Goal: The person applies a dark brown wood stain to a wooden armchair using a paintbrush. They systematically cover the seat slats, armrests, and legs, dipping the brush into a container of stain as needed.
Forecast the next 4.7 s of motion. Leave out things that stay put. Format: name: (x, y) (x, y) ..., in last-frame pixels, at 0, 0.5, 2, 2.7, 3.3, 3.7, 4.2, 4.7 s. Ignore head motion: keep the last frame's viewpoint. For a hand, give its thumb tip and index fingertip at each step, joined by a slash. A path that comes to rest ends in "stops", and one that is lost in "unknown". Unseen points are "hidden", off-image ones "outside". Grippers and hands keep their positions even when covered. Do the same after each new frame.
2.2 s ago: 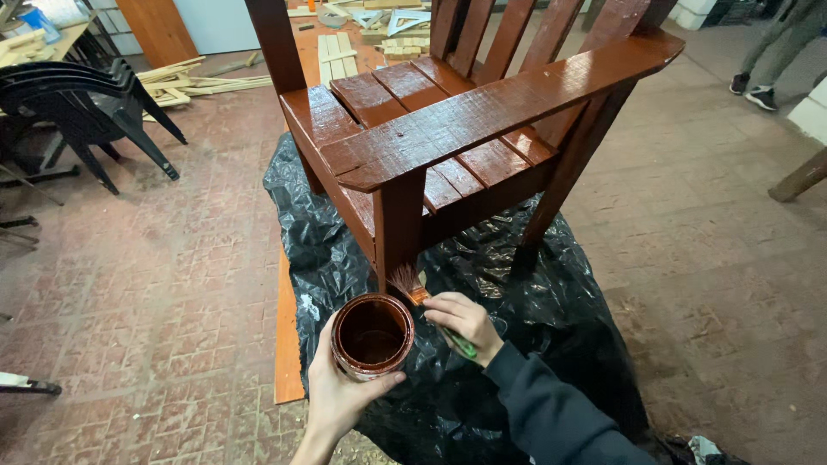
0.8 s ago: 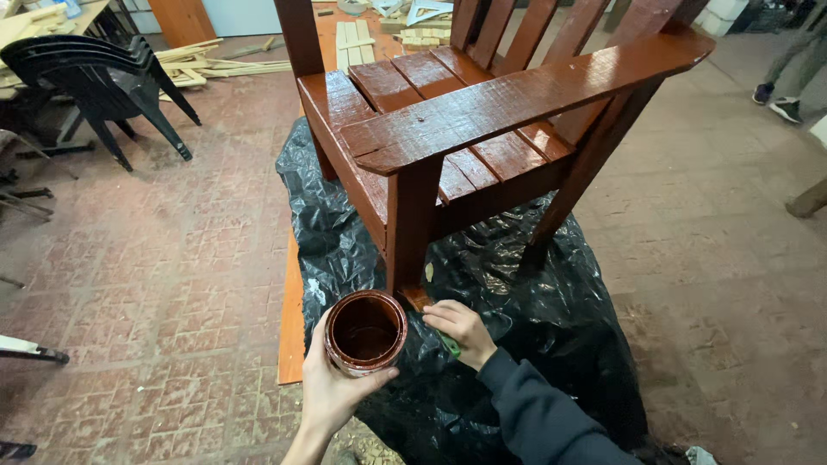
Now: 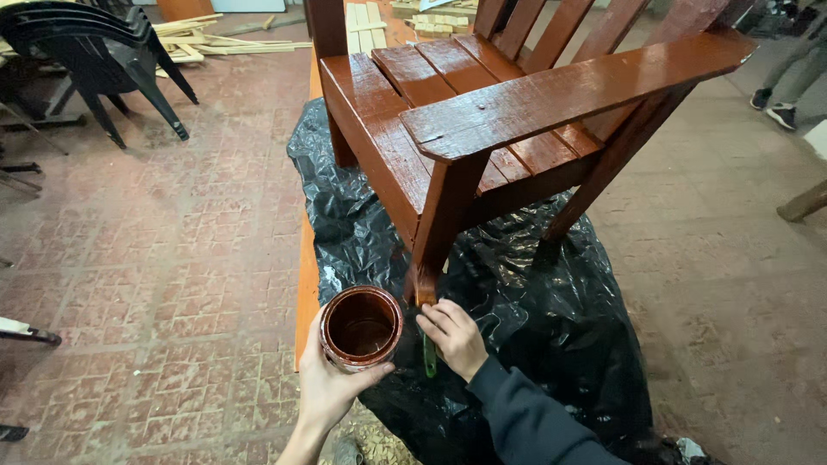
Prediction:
open can of brown wood stain: (362, 328) (349, 304) (320, 282) (325, 277) (328, 276) (336, 278) (358, 286) (375, 313)
paintbrush with green handle: (425, 318) (436, 289) (385, 263) (397, 270) (388, 289) (407, 271) (414, 301) (443, 296)
left hand: (392, 363)/(340, 301) (370, 341)/(330, 276) (329, 320)/(311, 253) (334, 316)/(320, 249) (339, 314)/(324, 248) (346, 319)/(327, 250) (372, 328)/(342, 257) (399, 355)/(362, 285)
right hand: (429, 322)/(417, 313) (439, 297)/(430, 283) (380, 270)/(378, 262) (393, 270)/(392, 262) (389, 298)/(384, 288) (402, 274)/(400, 269) (412, 317)/(406, 299) (441, 299)/(437, 292)

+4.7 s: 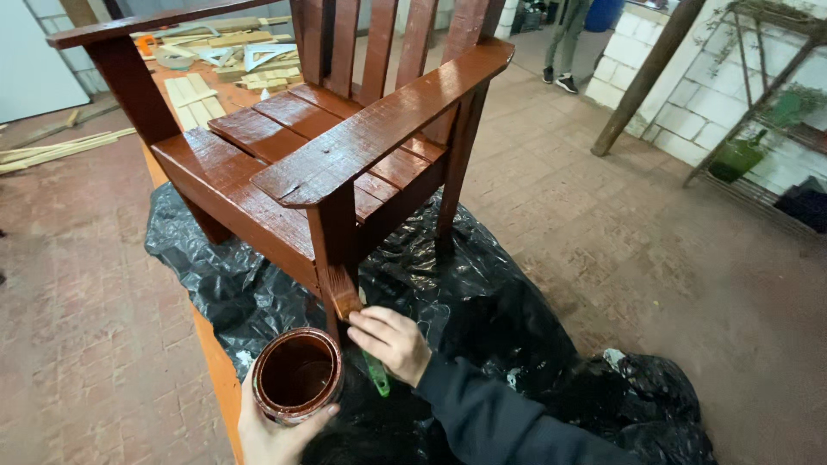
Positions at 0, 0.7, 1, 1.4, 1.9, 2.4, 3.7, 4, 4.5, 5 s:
open can of brown wood stain: (297, 376) (284, 386) (271, 387) (271, 387) (262, 388) stops
paintbrush with green handle: (357, 328) (353, 298) (345, 343) (336, 325) (332, 335) (337, 329) (334, 304) (336, 351) (345, 298) (333, 299)
left hand: (337, 404)/(273, 355) (320, 415)/(253, 362) (304, 420)/(247, 363) (301, 423)/(245, 363) (292, 422)/(237, 362) stops
right hand: (356, 332)/(350, 327) (355, 308)/(343, 302) (347, 349)/(337, 342) (332, 332)/(327, 325) (332, 344)/(325, 337) (331, 333)/(330, 324) (327, 309)/(324, 301) (343, 358)/(330, 349) (338, 305)/(335, 294) (330, 309)/(322, 302)

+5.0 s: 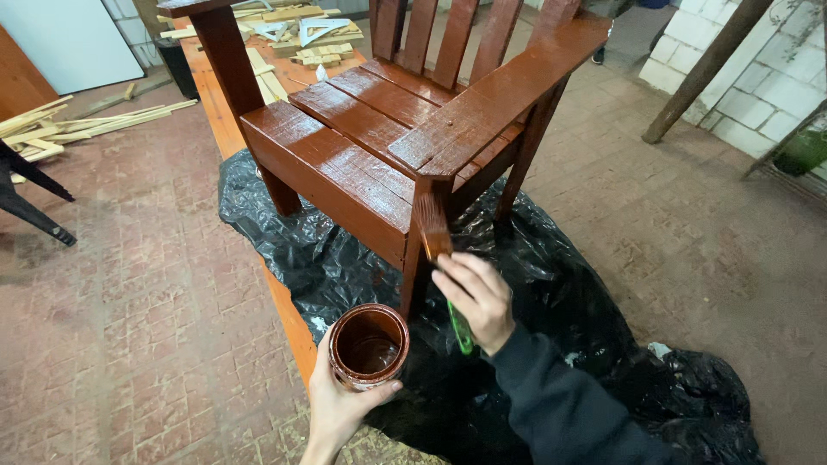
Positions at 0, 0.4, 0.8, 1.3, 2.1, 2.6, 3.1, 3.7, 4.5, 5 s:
open can of brown wood stain: (370, 347) (369, 348) (365, 349) (339, 351) (323, 321) (327, 318) (309, 295) (310, 289) (303, 287) (304, 292)
paintbrush with green handle: (445, 269) (427, 323) (443, 283) (407, 330) (392, 304) (393, 321) (374, 308) (367, 288) (364, 283) (375, 293)
left hand: (399, 382)/(342, 321) (399, 383)/(341, 323) (395, 381)/(342, 322) (368, 384)/(320, 325) (344, 357)/(308, 295) (349, 351)/(311, 290) (312, 332)/(312, 267) (311, 325)/(308, 260) (306, 325)/(301, 258) (308, 331)/(302, 264)
right hand: (439, 278)/(436, 271) (429, 330)/(420, 321) (437, 283)/(432, 279) (408, 337)/(401, 328) (392, 314)/(384, 302) (397, 326)/(386, 316) (373, 320)/(370, 306) (363, 300)/(362, 288) (361, 294)/(357, 282) (369, 292)/(369, 284)

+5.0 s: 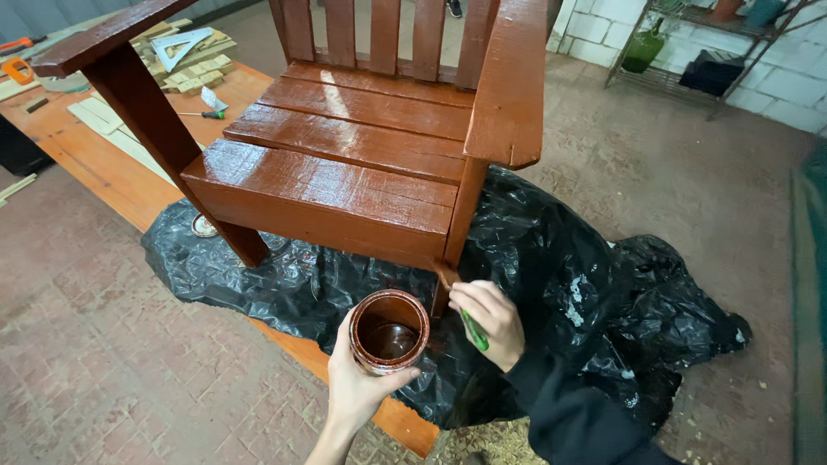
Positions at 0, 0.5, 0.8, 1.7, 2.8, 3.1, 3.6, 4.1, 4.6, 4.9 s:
open can of brown wood stain: (389, 332) (386, 336) (381, 338) (366, 339) (331, 330) (321, 324) (336, 318) (304, 295) (287, 292) (276, 290)
paintbrush with green handle: (460, 301) (446, 317) (454, 298) (436, 296) (404, 280) (398, 314) (405, 277) (374, 305) (349, 277) (349, 304)
left hand: (418, 368)/(368, 304) (416, 372)/(366, 309) (411, 374)/(360, 311) (395, 377)/(346, 311) (355, 368)/(315, 303) (348, 354)/(302, 299) (366, 347)/(317, 293) (319, 328)/(291, 270) (295, 326)/(278, 265) (286, 325)/(266, 265)
right hand: (451, 302)/(450, 295) (449, 323)/(438, 317) (447, 302)/(444, 293) (428, 293)/(427, 281) (402, 293)/(395, 283) (400, 319)/(393, 316) (404, 286)/(393, 283) (377, 311)/(367, 304) (344, 290)/(340, 283) (347, 310)/(342, 304)

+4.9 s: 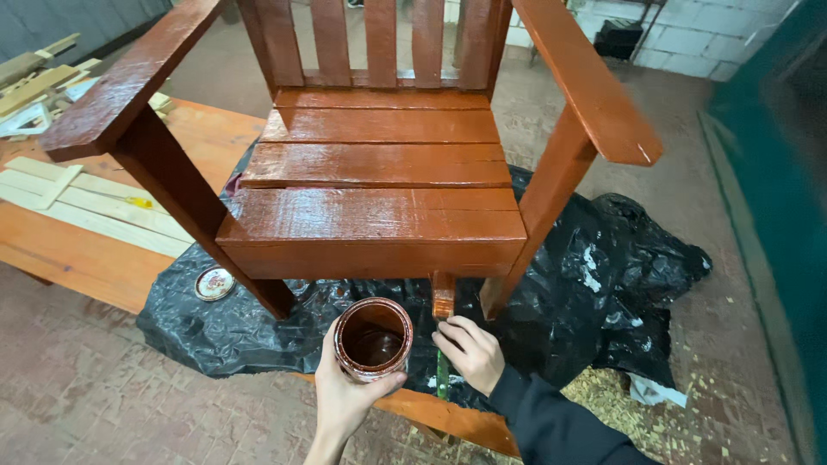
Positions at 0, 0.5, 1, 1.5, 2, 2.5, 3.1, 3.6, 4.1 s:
open can of brown wood stain: (373, 340) (367, 342) (356, 345) (347, 347) (338, 343) (330, 341) (314, 344) (339, 352) (331, 347)
paintbrush with green handle: (442, 332) (451, 290) (425, 337) (448, 281) (413, 325) (392, 304) (385, 330) (406, 295) (399, 318)
left hand: (403, 373)/(348, 315) (396, 373)/(344, 317) (386, 376)/(334, 322) (375, 376)/(320, 323) (368, 375)/(314, 319) (357, 375)/(309, 315) (346, 374)/(293, 320) (377, 382)/(307, 331) (366, 376)/(303, 327)
right hand: (441, 338)/(435, 334) (443, 289)/(440, 281) (430, 340)/(417, 335) (436, 285)/(436, 275) (422, 330)/(407, 321) (401, 319)/(385, 308) (390, 336)/(378, 332) (404, 302)/(396, 298) (402, 326)/(392, 320)

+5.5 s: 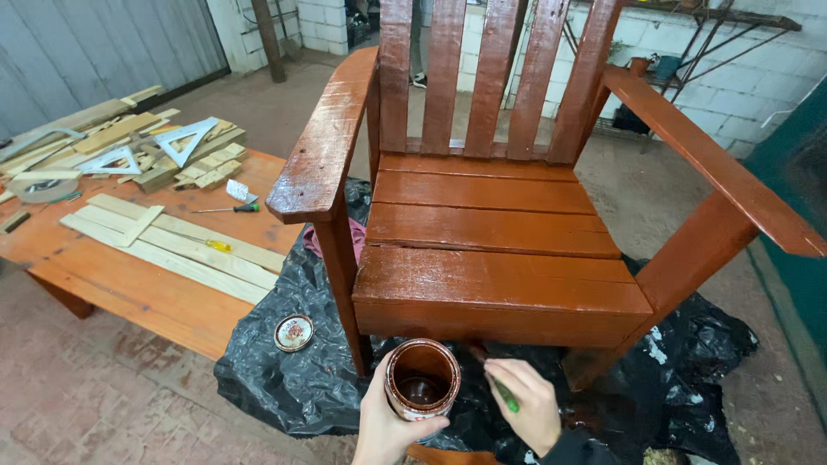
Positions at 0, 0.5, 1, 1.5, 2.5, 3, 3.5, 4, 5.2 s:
open can of brown wood stain: (423, 380) (428, 378) (421, 379) (410, 377) (402, 379) (397, 377) (394, 377) (388, 372) (373, 371)
paintbrush with green handle: (495, 376) (481, 381) (495, 370) (464, 388) (481, 373) (455, 395) (470, 366) (447, 384) (430, 380)
left hand: (448, 418)/(405, 350) (454, 416)/(410, 349) (447, 415)/(399, 347) (438, 413)/(390, 349) (428, 413)/(380, 352) (423, 409)/(372, 351) (419, 409)/(370, 351) (413, 406)/(363, 348) (399, 404)/(353, 348)
right hand: (488, 379)/(484, 368) (479, 406)/(473, 391) (488, 376)/(484, 368) (458, 406)/(458, 403) (483, 381)/(471, 370) (455, 401)/(447, 393) (477, 383)/(460, 372) (443, 390)/(439, 384) (427, 380)/(422, 379)

